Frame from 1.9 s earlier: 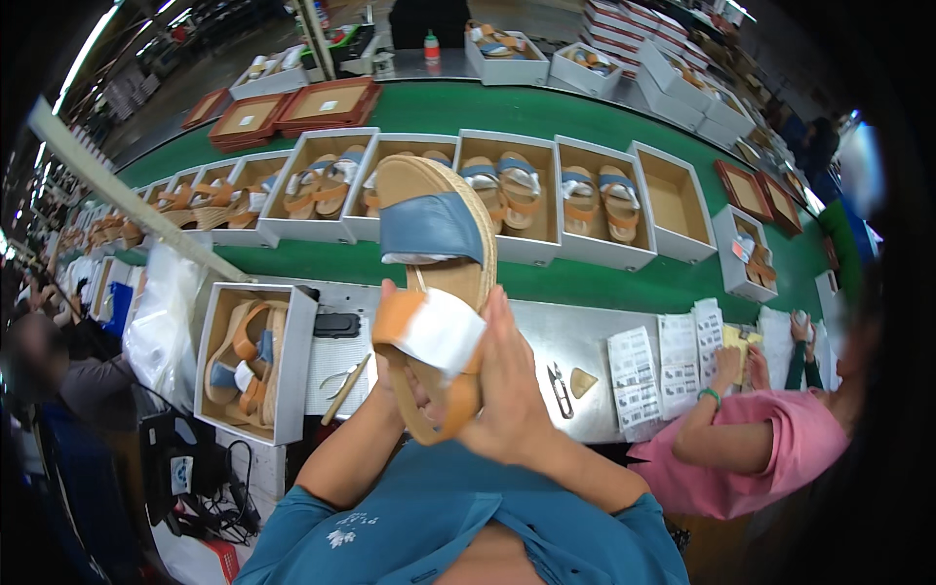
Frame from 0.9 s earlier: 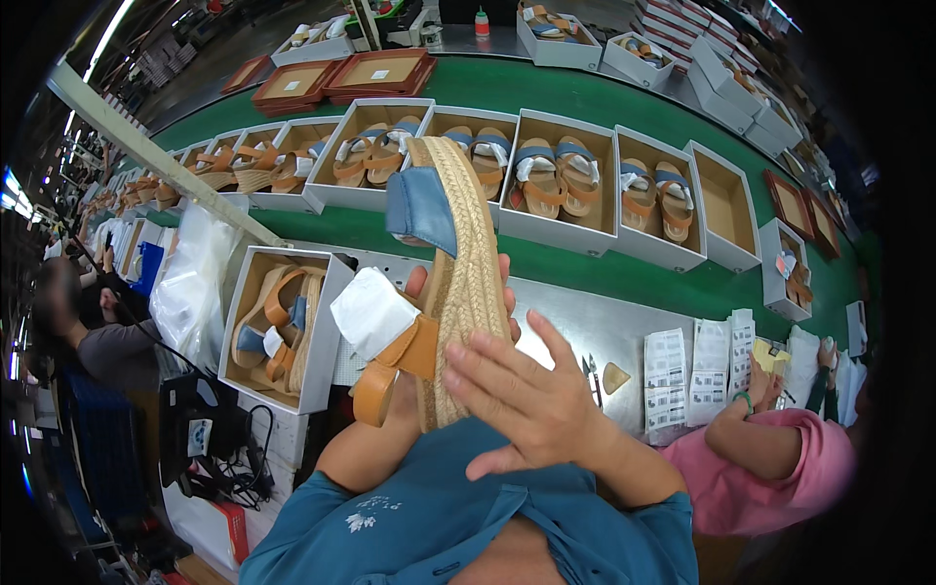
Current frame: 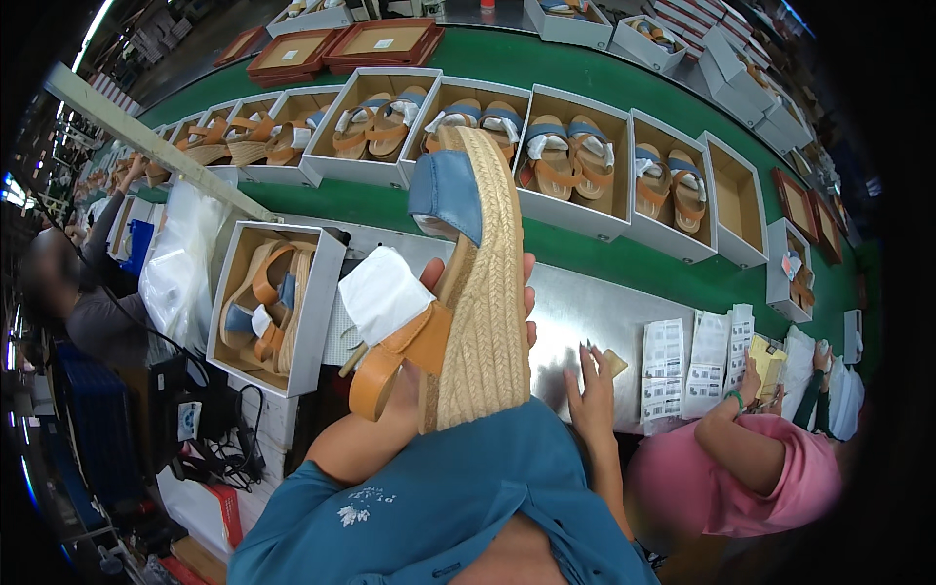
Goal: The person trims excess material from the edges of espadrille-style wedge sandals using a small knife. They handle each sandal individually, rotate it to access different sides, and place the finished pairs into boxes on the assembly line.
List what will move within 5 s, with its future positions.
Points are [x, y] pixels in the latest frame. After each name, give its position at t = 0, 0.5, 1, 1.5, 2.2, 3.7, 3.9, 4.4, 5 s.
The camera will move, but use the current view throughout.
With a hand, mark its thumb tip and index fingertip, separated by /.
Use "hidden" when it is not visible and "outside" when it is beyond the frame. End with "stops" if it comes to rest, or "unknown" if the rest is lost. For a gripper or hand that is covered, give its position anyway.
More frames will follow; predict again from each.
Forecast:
blue and tan wedge sandal: [461, 285] [457, 301] [525, 305] [509, 309] [494, 308] [431, 281] [407, 273] [389, 277] [349, 272]
small black thread snips: [591, 358] [591, 358] [591, 358] [591, 358] [591, 358] [591, 358] [591, 358] [570, 337] [513, 332]
left hand: [430, 261]/[514, 250] [429, 286]/[489, 271] [404, 305]/[413, 272] [379, 316]/[375, 275] [349, 308]/[357, 269] [419, 304]/[435, 276] [412, 299]/[416, 269] [381, 304]/[388, 272] [344, 313]/[350, 269]
right hand: [568, 377]/[586, 351] [479, 385]/[496, 329] [586, 319]/[622, 270] [638, 307]/[608, 272] [631, 305]/[601, 271] [541, 315]/[554, 283] [549, 348]/[565, 331] [554, 347]/[569, 321] [506, 344]/[528, 313]

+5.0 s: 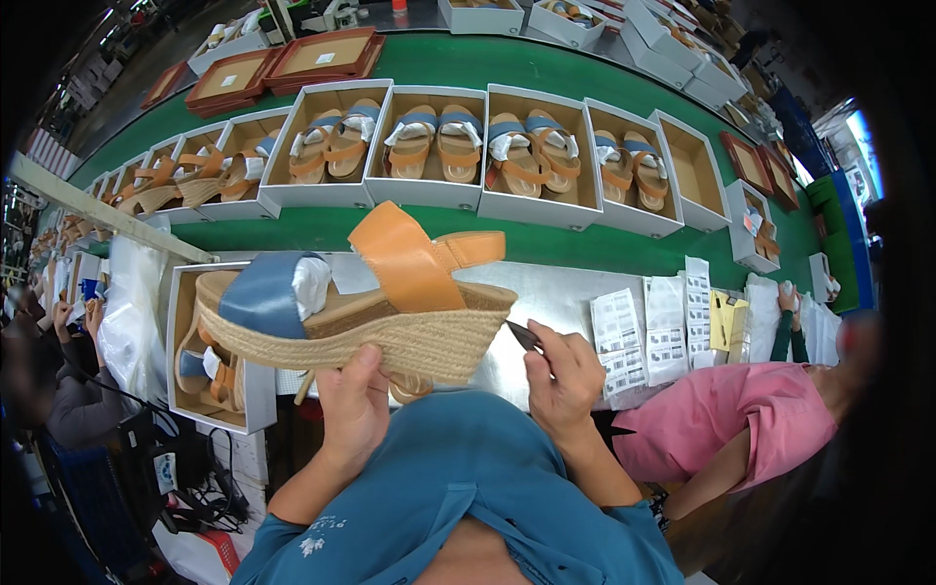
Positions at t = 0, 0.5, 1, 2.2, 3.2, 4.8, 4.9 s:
blue and tan wedge sandal: [358, 310] [334, 305] [364, 319] [409, 301] [450, 324] [600, 227] [631, 216]
blue and tan wedge sandal: [409, 386] [409, 386] hidden hidden [398, 334] [670, 268] [682, 253]
small black thread snips: [528, 339] [518, 352] hidden hidden hidden [487, 372] [487, 372]
left hand: [364, 353]/[355, 306] [325, 293]/[363, 262] [353, 310]/[401, 297] [351, 287]/[388, 280] [369, 350]/[386, 354] [398, 351]/[401, 342] [407, 350]/[406, 340]
right hand: [521, 351]/[537, 319] [522, 359]/[530, 345] [433, 456]/[418, 384] [451, 333]/[440, 307] [477, 345]/[478, 320] [662, 289]/[649, 261] [692, 293]/[680, 266]

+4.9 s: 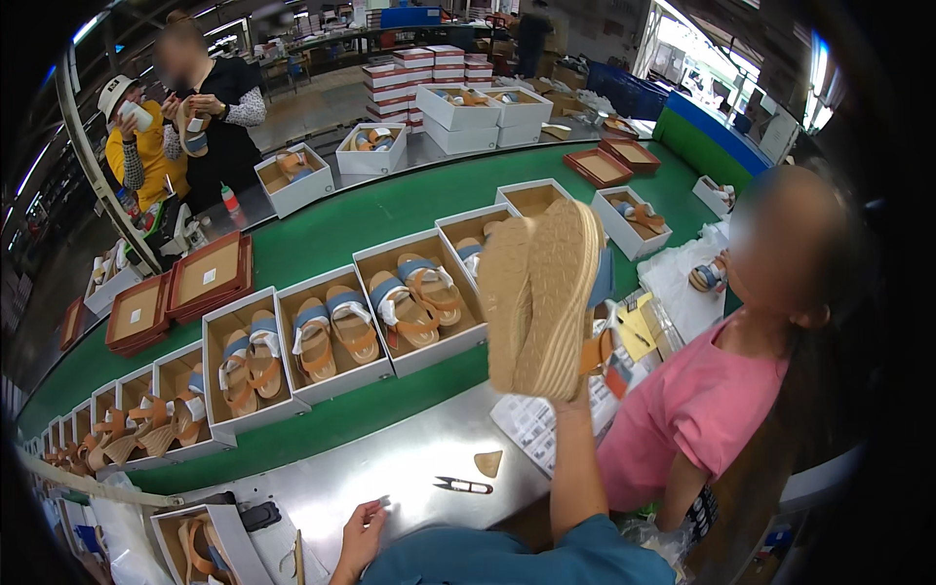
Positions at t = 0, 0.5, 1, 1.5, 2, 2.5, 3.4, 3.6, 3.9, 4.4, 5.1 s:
blue and tan wedge sandal: [507, 300] [595, 203] [582, 214] [582, 214] [582, 214] [582, 214] hidden hidden hidden hidden hidden
blue and tan wedge sandal: [567, 300] [568, 210] [557, 219] [557, 219] [557, 219] [557, 219] hidden hidden hidden hidden hidden
blue and tan wedge sandal: [505, 234] [505, 234] [513, 243] [535, 209] [375, 429] [357, 465] stops
blue and tan wedge sandal with tag: [474, 257] [474, 257] [487, 264] [495, 242] [343, 467] [338, 496] [320, 494] stops
white shoebox: [471, 246] [471, 246] [471, 246] [471, 246] [471, 246] [471, 246] [490, 245] [496, 242] [510, 253] [499, 249] [380, 295]
white shoebox with sandals: [418, 300] [418, 300] [418, 300] [418, 300] [418, 300] [418, 300] [425, 290] [435, 290] [441, 292] [430, 290] [301, 340]
white shoebox with sandals: [333, 333] [333, 333] [333, 333] [333, 333] [333, 333] [333, 333] [333, 333] [333, 333] [346, 340] [337, 346] [230, 388]
white shoebox with sandals: [250, 363] [250, 363] [250, 363] [250, 363] [250, 363] [250, 363] [250, 363] [248, 357] [257, 368] [250, 374] [171, 401]
white shoebox with sandals: [184, 401] [184, 401] [184, 401] [184, 401] [184, 401] [184, 401] [184, 401] [184, 401] [192, 397] [184, 397] [128, 417]
left hand: [383, 510]/[379, 501] [401, 512]/[378, 488] [399, 520]/[372, 496] [405, 521]/[380, 498] [384, 522]/[357, 491] [351, 523]/[341, 511] [299, 457]/[291, 443] [310, 403]/[301, 383] [326, 412]/[320, 412] [316, 420]/[309, 422] [211, 453]/[204, 444]
right hand: [587, 339]/[565, 325] [582, 201]/[589, 198] [505, 266]/[512, 260] [526, 237]/[526, 231] [370, 466]/[368, 451] [406, 519]/[405, 477] [480, 306]/[487, 290] [482, 295]/[489, 273] [493, 295]/[502, 294] [479, 292]/[490, 296] [342, 357]/[361, 357]

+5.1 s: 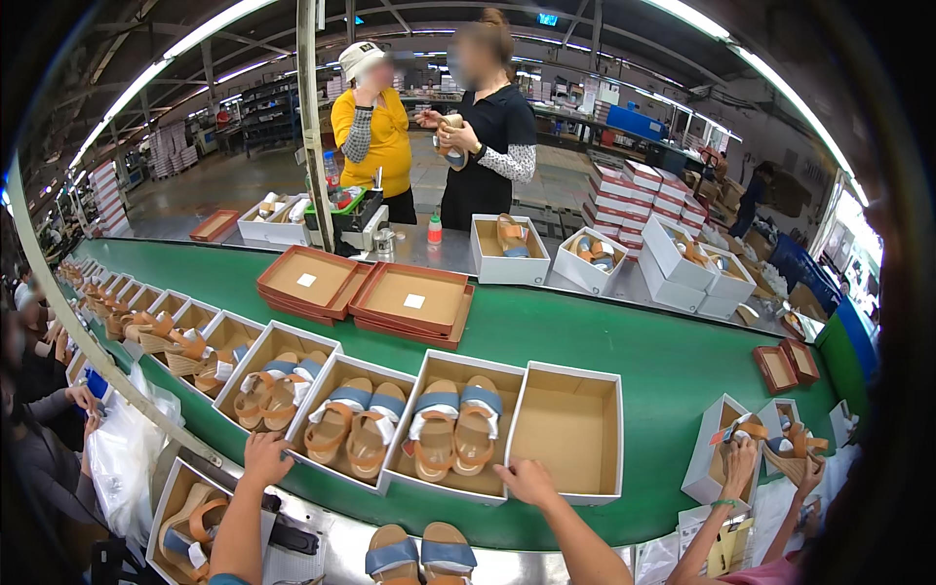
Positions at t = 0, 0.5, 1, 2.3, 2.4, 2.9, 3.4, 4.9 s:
blue and tan wedge sandal: [448, 559] [448, 559] [448, 559] hidden hidden outside outside [423, 577]
blue and tan wedge sandal with tag: [392, 560] [392, 560] [415, 568] outside stops
white shoebox: [567, 433] [546, 448] [570, 521] stops
white shoebox with sandals: [458, 424] [434, 425] [452, 455] stops
white shoebox with sandals: [354, 421] [356, 442] stops
white shoebox with sandals: [278, 383] [280, 408] stops
white shoebox with sandals: [219, 358] [226, 387] stops
left hand: [291, 461]/[288, 447] [334, 540]/[325, 521] outside outside outside outside [341, 571]/[368, 550] outside
right hand: [494, 468]/[508, 475] [476, 477]/[488, 473] outside/[499, 584] unknown

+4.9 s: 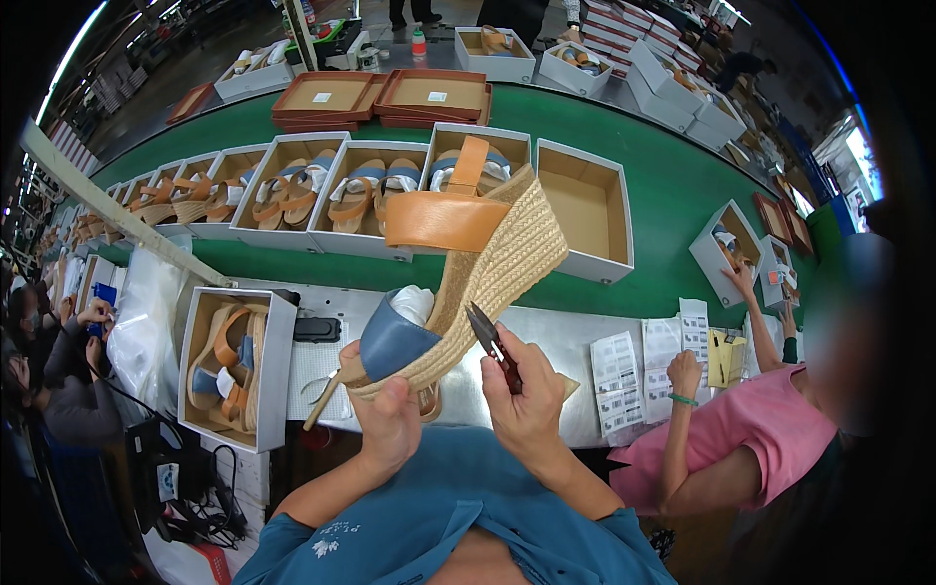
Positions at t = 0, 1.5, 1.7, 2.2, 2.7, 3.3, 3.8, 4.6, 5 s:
blue and tan wedge sandal: [453, 285] [458, 290] [458, 289] [455, 287] [445, 276] [495, 317] [409, 353] [369, 366] [293, 407]
small black thread snips: [494, 347] [500, 362] [497, 364] [490, 362] [520, 357] [497, 384] stops
left hand: [397, 376]/[372, 336] [381, 393]/[364, 342] [382, 403]/[359, 349] [379, 396]/[362, 346] [357, 384]/[365, 333] [346, 384]/[357, 330] [271, 306]/[293, 276] [233, 327]/[256, 304] [329, 358]/[342, 355]
right hand: [486, 362]/[501, 325] [486, 377]/[504, 336] [480, 378]/[500, 339] [479, 375]/[495, 339] [521, 370]/[533, 354] [539, 310]/[565, 254] [495, 373]/[494, 324] [488, 354]/[485, 320] [451, 400]/[465, 337]

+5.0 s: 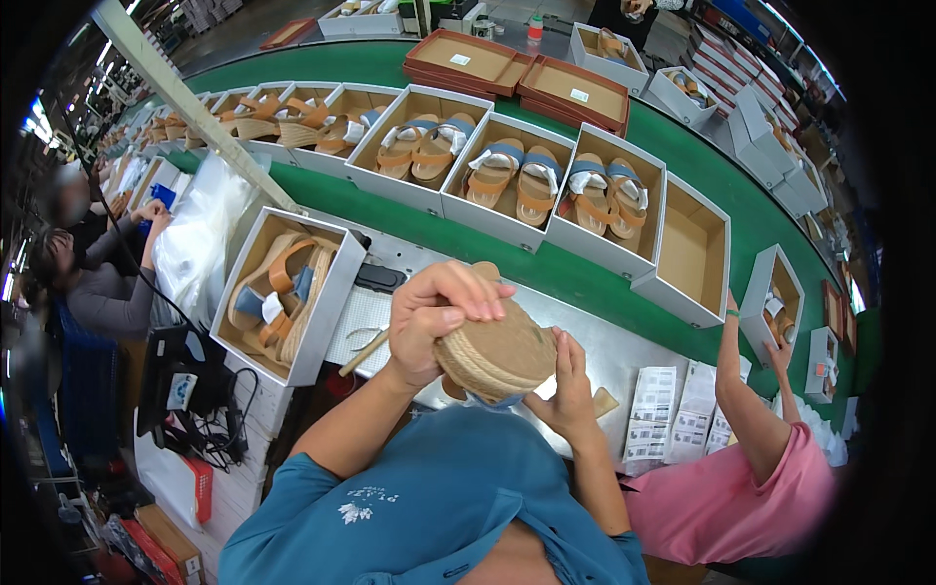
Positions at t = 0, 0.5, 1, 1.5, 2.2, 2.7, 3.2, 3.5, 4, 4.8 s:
blue and tan wedge sandal: [490, 351] [537, 333] [561, 333] [548, 329] stops
blue and tan wedge sandal with tag: hidden hidden [466, 325] [459, 319] [491, 310] [471, 299] [470, 279] [474, 281] [466, 255] [506, 284]
left hand: [450, 310]/[465, 311] [485, 256]/[490, 223] [441, 358]/[434, 328] [441, 337]/[443, 323] [441, 310]/[498, 302] [427, 309]/[476, 303] [418, 293]/[469, 276] [418, 302]/[471, 294] [410, 289]/[450, 275] [392, 277]/[402, 248]
right hand: [521, 387]/[562, 328] [523, 389]/[564, 339] [551, 351]/[532, 352] [556, 371]/[559, 357] [567, 331]/[590, 244] [440, 484]/[439, 414] [465, 471]/[460, 436] [462, 438]/[457, 362] [480, 381]/[523, 300] [585, 301]/[588, 279]

